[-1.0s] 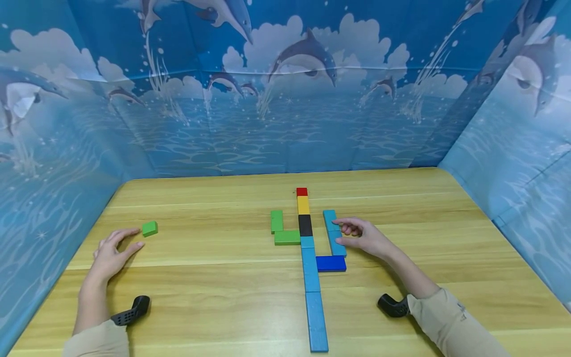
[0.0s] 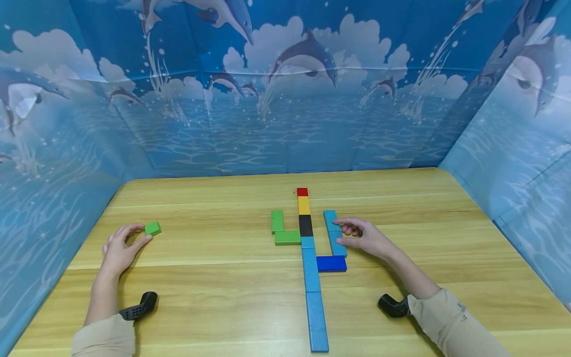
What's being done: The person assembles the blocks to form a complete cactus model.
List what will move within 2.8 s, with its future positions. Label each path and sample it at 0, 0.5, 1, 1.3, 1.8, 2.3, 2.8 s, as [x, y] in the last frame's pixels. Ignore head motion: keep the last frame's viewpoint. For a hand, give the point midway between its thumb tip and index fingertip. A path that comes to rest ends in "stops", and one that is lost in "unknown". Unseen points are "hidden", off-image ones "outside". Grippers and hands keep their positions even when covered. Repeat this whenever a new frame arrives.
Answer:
small green cube block: [153, 229] [179, 213] [246, 200] [265, 200] [274, 203] stops
left hand: [155, 229] [184, 214] [251, 200] [269, 200] [280, 203] [279, 201] [285, 209]

